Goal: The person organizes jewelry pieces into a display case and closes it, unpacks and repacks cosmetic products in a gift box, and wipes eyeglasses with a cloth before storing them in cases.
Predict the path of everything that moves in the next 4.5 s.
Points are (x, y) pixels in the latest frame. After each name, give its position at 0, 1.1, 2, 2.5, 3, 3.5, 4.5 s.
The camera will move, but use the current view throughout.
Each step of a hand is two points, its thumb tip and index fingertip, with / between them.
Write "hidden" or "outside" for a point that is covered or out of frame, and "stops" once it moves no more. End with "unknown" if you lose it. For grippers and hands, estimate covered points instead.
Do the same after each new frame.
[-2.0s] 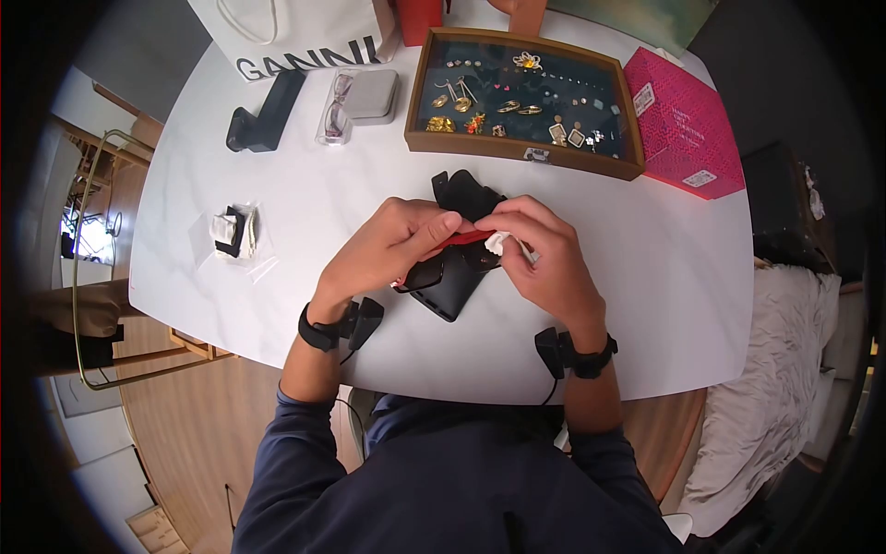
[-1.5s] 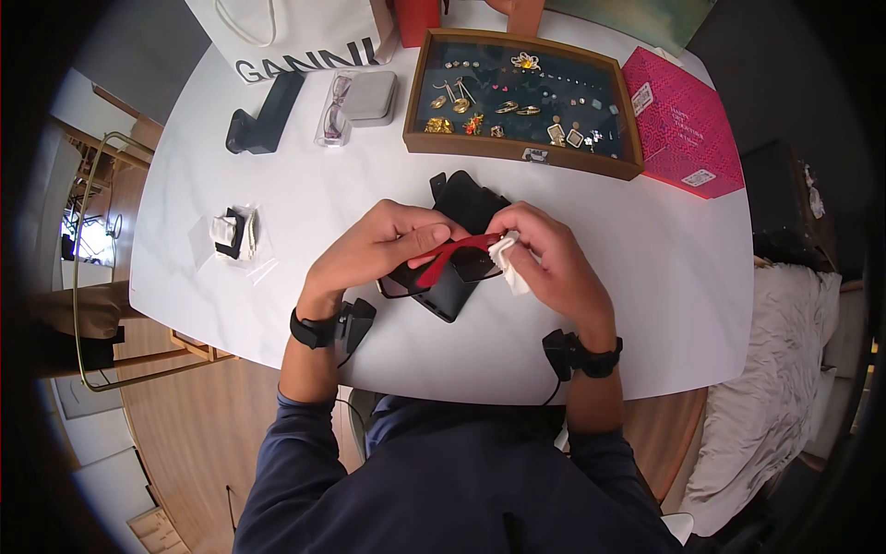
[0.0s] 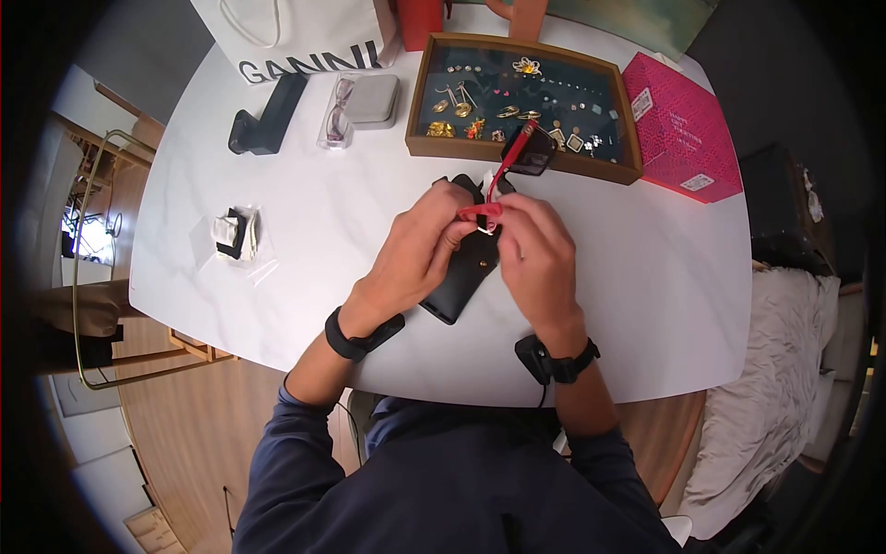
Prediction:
red-armed sunglasses: (507, 177) (521, 202) (503, 232) (487, 215) (485, 226) (493, 220) (502, 248)
white cleaning cloth: (490, 194) (508, 203) (495, 210) (510, 211) (570, 234) (543, 248) (560, 264)
left hand: (469, 221)/(472, 216) (486, 248)/(484, 239) (474, 234)/(469, 223) (447, 210)/(445, 199) (405, 182)/(425, 167) (470, 215)/(474, 207) (471, 216)/(480, 218)
right hand: (506, 228)/(503, 214) (521, 217)/(519, 210) (510, 226)/(506, 216) (521, 226)/(515, 214) (582, 203)/(567, 198) (546, 200)/(526, 197) (557, 201)/(541, 194)

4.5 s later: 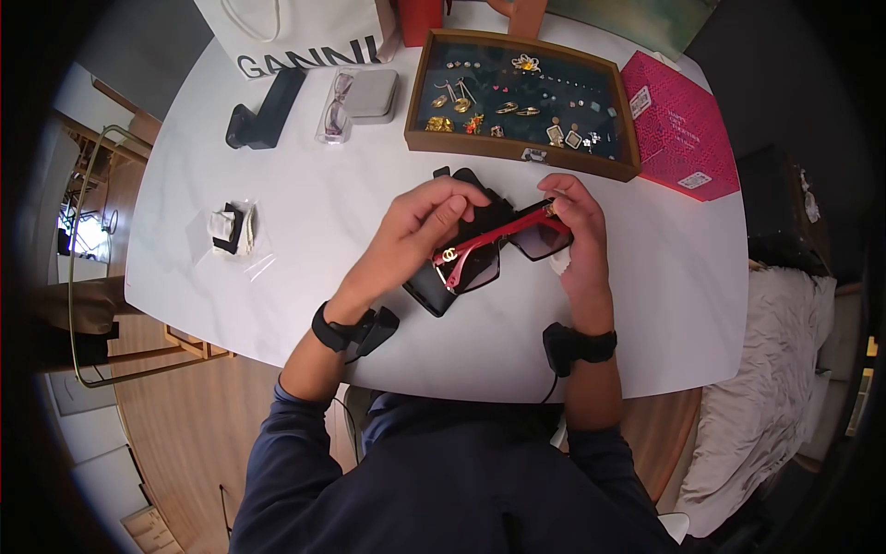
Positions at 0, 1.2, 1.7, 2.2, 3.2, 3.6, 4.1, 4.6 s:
red-armed sunglasses: (501, 242) (465, 213) (489, 188) (504, 206) (502, 169) hidden hidden hidden
white cleaning cloth: (559, 259) (494, 256) (515, 238) (520, 252) (527, 244) (524, 243) (524, 242) (520, 248)
black leather glasses pouch with strap: (460, 238) (459, 251) (478, 219) (472, 214) (476, 201) (503, 192) (512, 183) (550, 208)
left hand: (471, 210)/(480, 213) (445, 235)/(432, 232) (478, 224)/(468, 220) (479, 244)/(469, 235) (424, 185)/(423, 162) (472, 220)/(481, 187) (477, 240)/(497, 196) (450, 187)/(473, 211)
right hand: (557, 196)/(541, 189) (500, 230)/(503, 203) (498, 220)/(516, 184) (515, 218)/(515, 182) (515, 203)/(514, 196) (519, 199)/(521, 199) (521, 207)/(516, 192) (580, 215)/(544, 178)

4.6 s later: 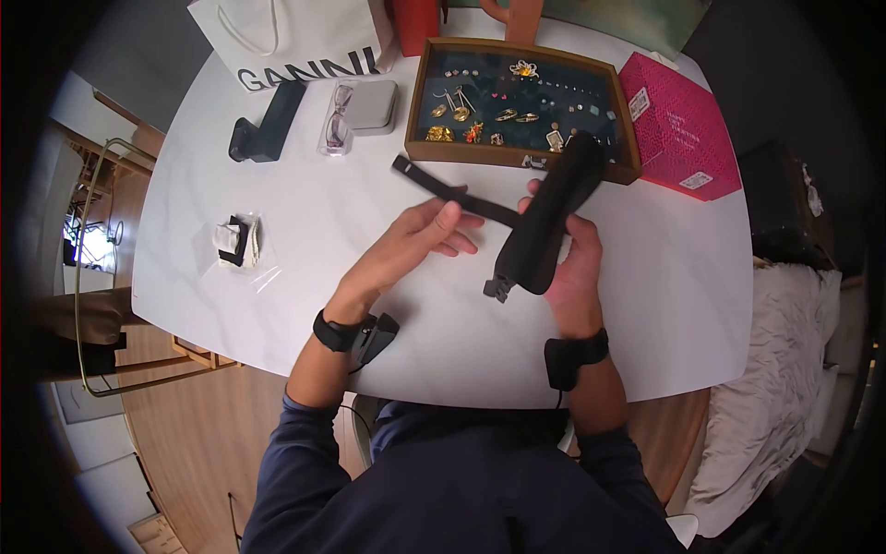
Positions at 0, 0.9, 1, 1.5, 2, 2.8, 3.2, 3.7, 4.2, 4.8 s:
white cleaning cloth: (522, 256) (516, 267) (516, 269) (513, 270) (512, 265) (519, 225) (531, 219) (523, 222) (521, 223) (529, 253)
black leather glasses pouch with strap: (550, 216) (498, 213) (498, 211) (494, 215) (490, 211) (490, 201) (329, 110) (308, 120) (314, 115) (314, 115)
black rectangular hard glasses case: (278, 119) (278, 119) (278, 119) (278, 119) (278, 119) (278, 119) (278, 119) (278, 119) (277, 110) (363, 139)
left hand: (451, 197)/(475, 220) (481, 251)/(486, 231) (480, 250)/(485, 231) (480, 249)/(489, 229) (482, 224)/(467, 184) (491, 237)/(465, 178) (335, 136)/(306, 113) (295, 131)/(280, 116) (270, 140)/(260, 127) (317, 188)/(318, 162)
right hand: (580, 222)/(543, 185) (502, 231)/(496, 224) (497, 236)/(491, 227) (495, 229)/(489, 228) (495, 229)/(484, 212) (499, 219)/(505, 191) (526, 211)/(514, 193) (520, 216)/(506, 205) stops

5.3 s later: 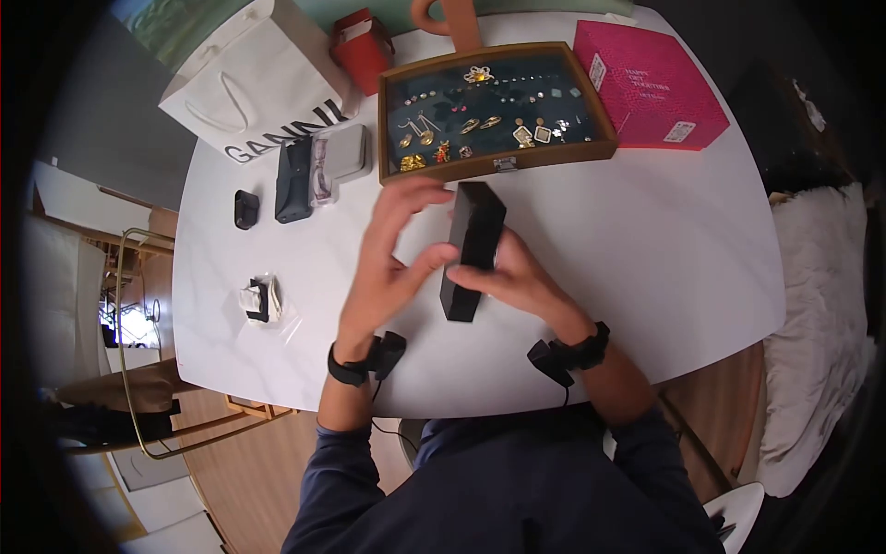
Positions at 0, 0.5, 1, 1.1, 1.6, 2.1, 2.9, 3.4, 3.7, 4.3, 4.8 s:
white cleaning cloth: (507, 273) (503, 291) (498, 309) (490, 280) (516, 269) (508, 232) (521, 220) (507, 213) (490, 233) (484, 235) (444, 252)
black rectangular hard glasses case: (472, 249) (455, 293) (444, 310) (442, 290) (446, 255) (436, 255) (415, 257) stops
thin metal-frame eyeglasses: hidden hidden hidden hidden (482, 261) (466, 262) (458, 243) (442, 255) (453, 275) (453, 274) (438, 264)
left hand: (456, 242)/(446, 205) (491, 227)/(470, 211) (481, 222)/(472, 214) (462, 210)/(458, 205) (420, 255)/(413, 200) (420, 233)/(416, 206) (446, 249)/(443, 247) (425, 226)/(440, 228) (467, 260)/(476, 256) (455, 263)/(473, 235) (445, 248)/(460, 232)
right hand: (453, 270)/(457, 224) (445, 305)/(438, 257) (460, 305)/(445, 250) (463, 297)/(446, 253) (487, 238)/(479, 205) (492, 241)/(502, 200) (511, 219)/(511, 191) (515, 204)/(510, 190) (482, 223)/(482, 214) (497, 225)/(484, 214) (457, 265)/(446, 256)

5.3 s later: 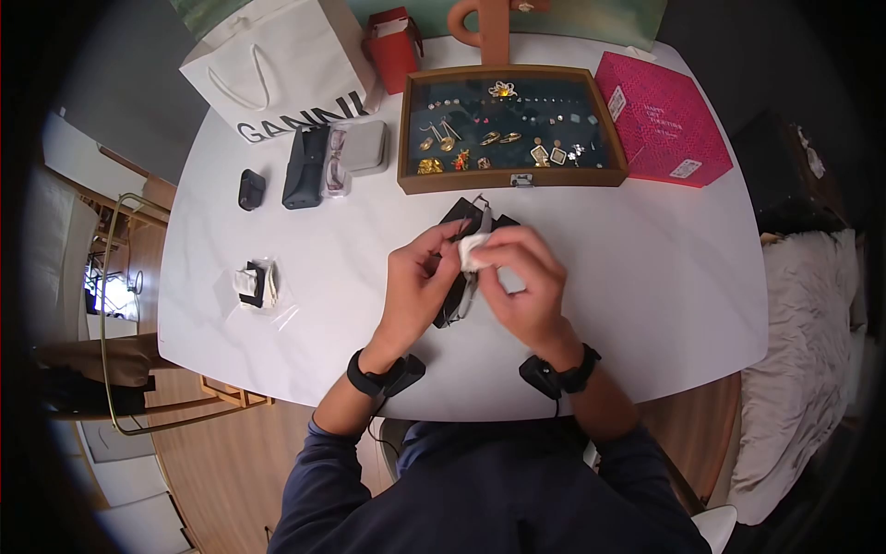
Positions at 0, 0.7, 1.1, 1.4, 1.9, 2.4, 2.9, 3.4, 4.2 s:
white cleaning cloth: (473, 252) (508, 254) (551, 219) (546, 217) (482, 237) (489, 239) (488, 248) (486, 247) (503, 238)
thin metal-frame eyeglasses: (468, 263) (466, 259) (497, 224) (508, 231) (485, 226) (493, 221) (499, 227) (501, 224) (500, 244)
left hand: (461, 244)/(467, 227) (454, 259)/(454, 263) (428, 235)/(430, 235) (457, 268)/(453, 259) (467, 269)/(466, 261) (464, 266)/(465, 260) (474, 275)/(469, 268) (470, 272)/(467, 269) (451, 266)/(446, 265)
right hand: (487, 262)/(482, 253) (508, 252)/(492, 238) (568, 207)/(566, 197) (551, 214)/(560, 203) (494, 248)/(484, 236) (503, 245)/(498, 237) (497, 252)/(487, 243) (492, 254)/(486, 246) (524, 235)/(516, 222)

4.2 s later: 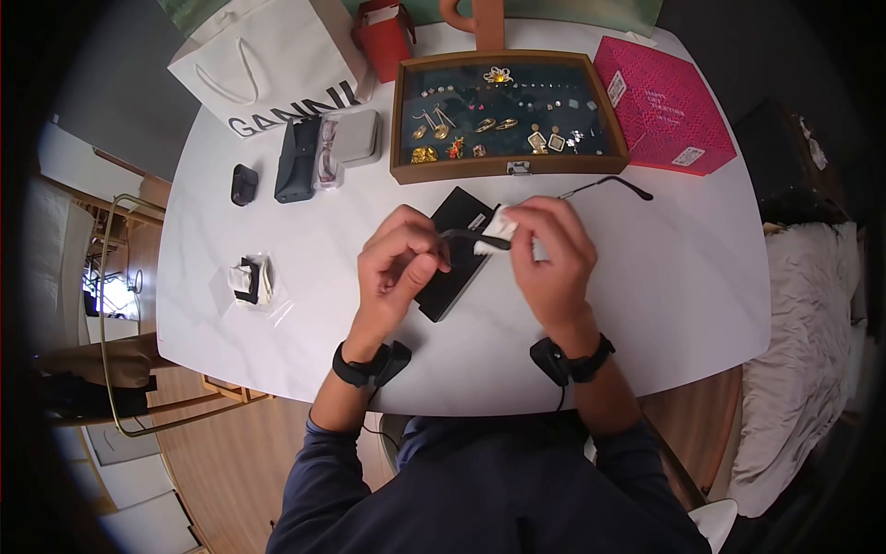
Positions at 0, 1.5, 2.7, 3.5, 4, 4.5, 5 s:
white cleaning cloth: (498, 229) (533, 262) (490, 296) stops
black rectangular hard glasses case: (450, 253) (450, 253) (460, 242) (464, 241) (461, 218) (446, 223) (263, 168)
thin metal-frame eyeglasses: (496, 235) (496, 230) (474, 249) (478, 247) (485, 235) hidden hidden
left hand: (444, 260)/(439, 258) (467, 254)/(465, 252) (465, 257)/(451, 263) (465, 255)/(446, 234) (411, 212)/(431, 207) (449, 260)/(436, 195) (269, 176)/(250, 166)
right hand: (521, 226)/(512, 212) (512, 221)/(504, 217) (486, 244)/(489, 224) (491, 245)/(518, 185) (497, 231)/(525, 182) (483, 248)/(476, 189) (487, 271)/(469, 231)

